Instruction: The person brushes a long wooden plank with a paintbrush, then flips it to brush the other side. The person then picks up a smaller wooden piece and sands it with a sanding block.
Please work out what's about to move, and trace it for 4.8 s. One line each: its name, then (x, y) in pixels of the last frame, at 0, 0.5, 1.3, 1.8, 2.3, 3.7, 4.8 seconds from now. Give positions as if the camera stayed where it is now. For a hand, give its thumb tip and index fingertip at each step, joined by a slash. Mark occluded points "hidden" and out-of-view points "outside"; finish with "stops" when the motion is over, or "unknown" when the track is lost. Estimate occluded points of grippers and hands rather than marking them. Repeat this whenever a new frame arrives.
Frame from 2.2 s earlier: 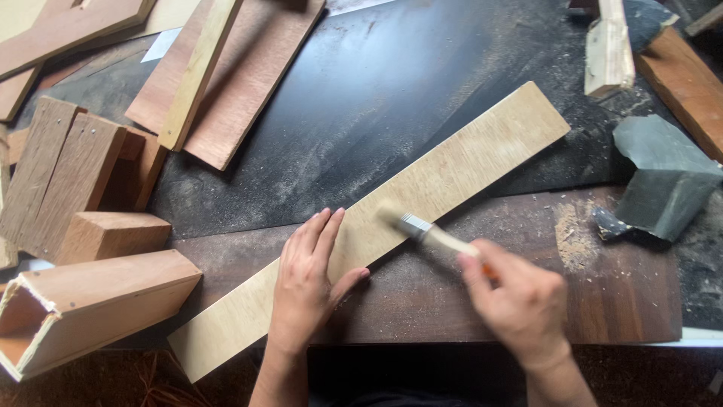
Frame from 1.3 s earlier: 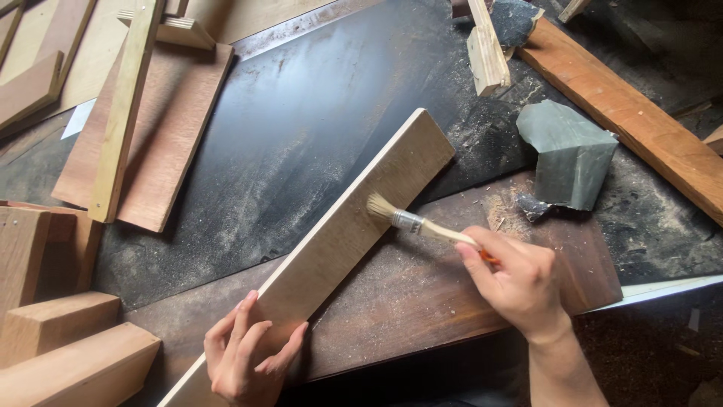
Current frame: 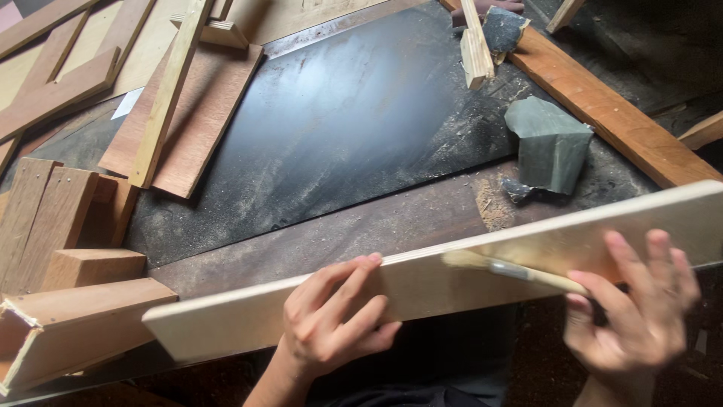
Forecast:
long pale plywood plank: (435, 283) (433, 250) (434, 173) (426, 161) (409, 112) stops
paintbrush with orange handle tip: (531, 276) (543, 274) (489, 229) (476, 219) (464, 183) stops
reddish board assembly with yellow wood strip: (172, 96) (172, 96) (172, 96) (172, 96) (172, 96) (193, 96) (211, 106)
left hand: (396, 312)/(373, 296) (409, 271)/(421, 230) (397, 164)/(425, 134) (390, 157)/(417, 137) (298, 243)/(311, 212) (171, 174)/(153, 145) (202, 201)/(164, 170)
right hand: (569, 284)/(576, 271) (567, 289)/(581, 277) (513, 255)/(524, 250) (498, 233)/(510, 222) (401, 243)/(408, 223) (180, 108)/(190, 92) (184, 114)/(173, 77)

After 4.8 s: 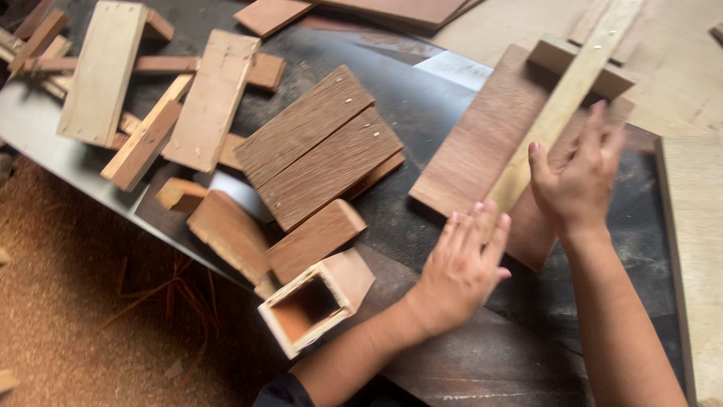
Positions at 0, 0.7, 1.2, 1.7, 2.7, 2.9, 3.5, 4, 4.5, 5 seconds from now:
reddish board assembly with yellow wood strip: (537, 136) (564, 175) stops
hollow plywood box: (316, 300) (349, 292) (409, 274) (404, 262) stops
brown wooden block with end tabs: (226, 235) (226, 235) (226, 235) (226, 235) (219, 265) (226, 297) outside outside outside outside
left hand: (506, 271)/(504, 215) (330, 322)/(290, 295) (380, 347)/(354, 281) (249, 278)/(236, 257) (228, 236)/(243, 217) (226, 269)/(250, 250) outside/(462, 392) outside/(582, 378) outside/(607, 338) outside/(587, 387)
right hand: (537, 147)/(579, 112) (356, 304)/(334, 243) (412, 293)/(412, 234) (351, 359)/(357, 344) (241, 343)/(221, 286) (266, 383)/(256, 340) (603, 377)/(590, 367) outside outside/(672, 404) outside

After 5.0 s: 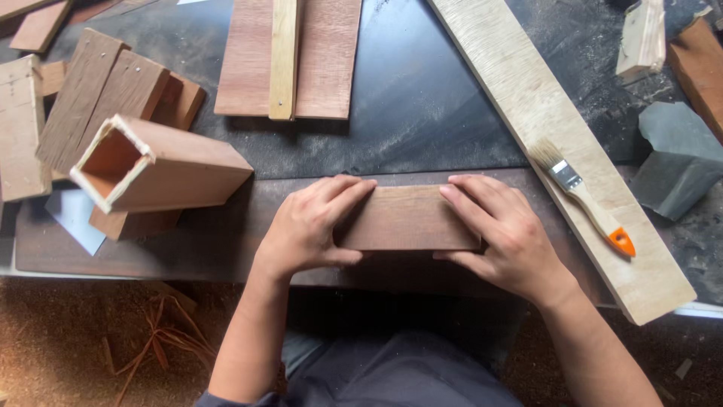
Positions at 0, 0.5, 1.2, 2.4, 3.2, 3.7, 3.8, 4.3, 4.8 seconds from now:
brown wooden block with end tabs: (407, 218) (401, 261) (411, 227) (412, 219) (493, 214) (521, 208) (532, 206) (645, 108) (646, 77)
worn dark sandpaper with yellow backing: hidden hidden hidden (672, 14) (672, 14) (672, 14) (672, 14) (672, 14) (653, 15)
left hand: (357, 258)/(370, 178) (356, 270)/(363, 195) (345, 264)/(306, 183) (345, 251)/(331, 187) (407, 240)/(395, 176) (410, 239)/(405, 173) (414, 237)/(411, 170) (489, 148)/(518, 61) (509, 124)/(530, 49)
right hand: (444, 255)/(447, 185) (453, 290)/(469, 230) (478, 262)/(505, 191) (536, 234)/(549, 197) (546, 259)/(566, 217) (575, 240)/(575, 209) (587, 239)/(583, 205) (684, 93)/(689, 65) (656, 50)/(679, 11)

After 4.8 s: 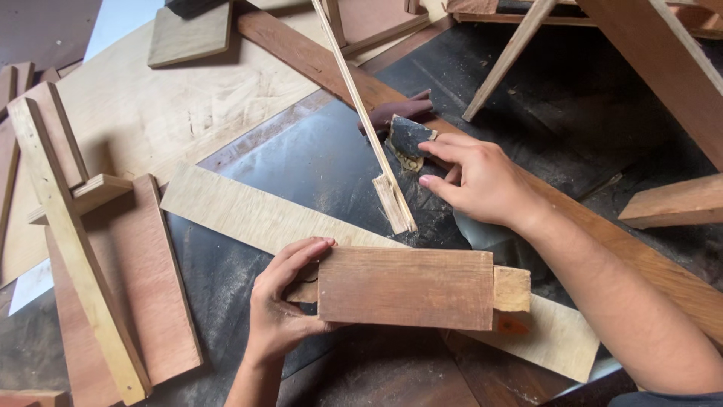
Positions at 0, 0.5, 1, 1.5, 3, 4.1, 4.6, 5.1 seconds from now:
brown wooden block with end tabs: (406, 288) outside outside outside outside outside outside outside
worn dark sandpaper with yellow backing: (410, 140) (424, 233) outside outside outside outside outside outside
left hand: (349, 318)/(326, 244) outside/(293, 343) outside outside outside outside outside outside
right hand: (424, 182)/(420, 145) (449, 318)/(444, 285) outside outside outside outside outside outside

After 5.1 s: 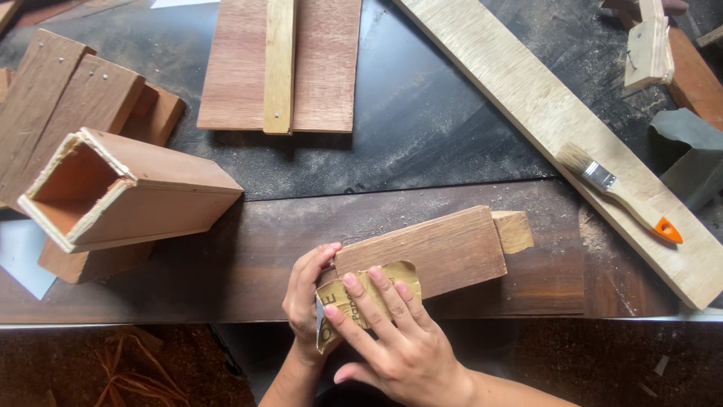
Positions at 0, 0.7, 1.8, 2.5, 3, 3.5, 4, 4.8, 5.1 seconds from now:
brown wooden block with end tabs: (421, 258) (415, 258) (410, 248) stops
worn dark sandpaper with yellow backing: (364, 300) (484, 254) (444, 250) (346, 309) (467, 256) (402, 243) (440, 226) (438, 239) (449, 234)
left hand: (356, 280)/(329, 249) (390, 301)/(333, 246) (390, 291)/(326, 247) (357, 277)/(308, 244) (385, 297)/(317, 249) (380, 293)/(315, 249) (388, 295)/(322, 249) stops
right hand: (334, 378)/(332, 306) (449, 288)/(456, 257) (447, 273)/(438, 257) (353, 352)/(333, 308) (456, 279)/(466, 240) (416, 272)/(409, 226) (435, 252)/(468, 204) (455, 268)/(448, 231) (480, 234)/(479, 207)

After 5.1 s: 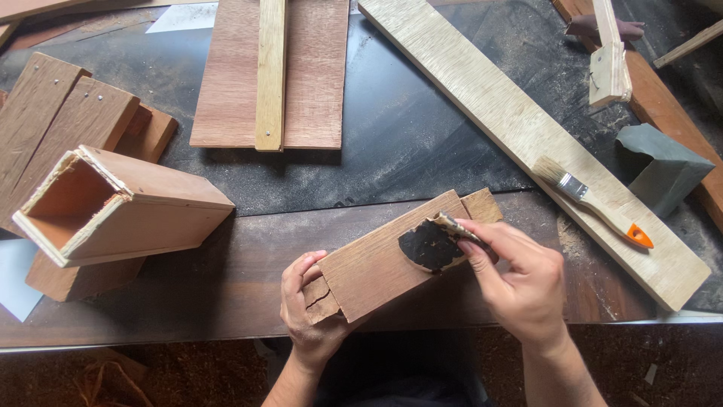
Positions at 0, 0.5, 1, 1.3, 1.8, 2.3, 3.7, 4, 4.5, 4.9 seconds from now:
worn dark sandpaper with yellow backing: (436, 242) (422, 250) (424, 240) (427, 239) (425, 237) (425, 233) (430, 224) (438, 230) (426, 220) (441, 218)
right hand: (465, 242)/(464, 216) (439, 272)/(427, 254) (435, 264)/(433, 229) (441, 257)/(435, 218) (437, 252)/(431, 228) (438, 264)/(443, 226) (441, 260)/(430, 223) (448, 258)/(438, 221) (418, 259)/(424, 212) (452, 241)/(450, 217)

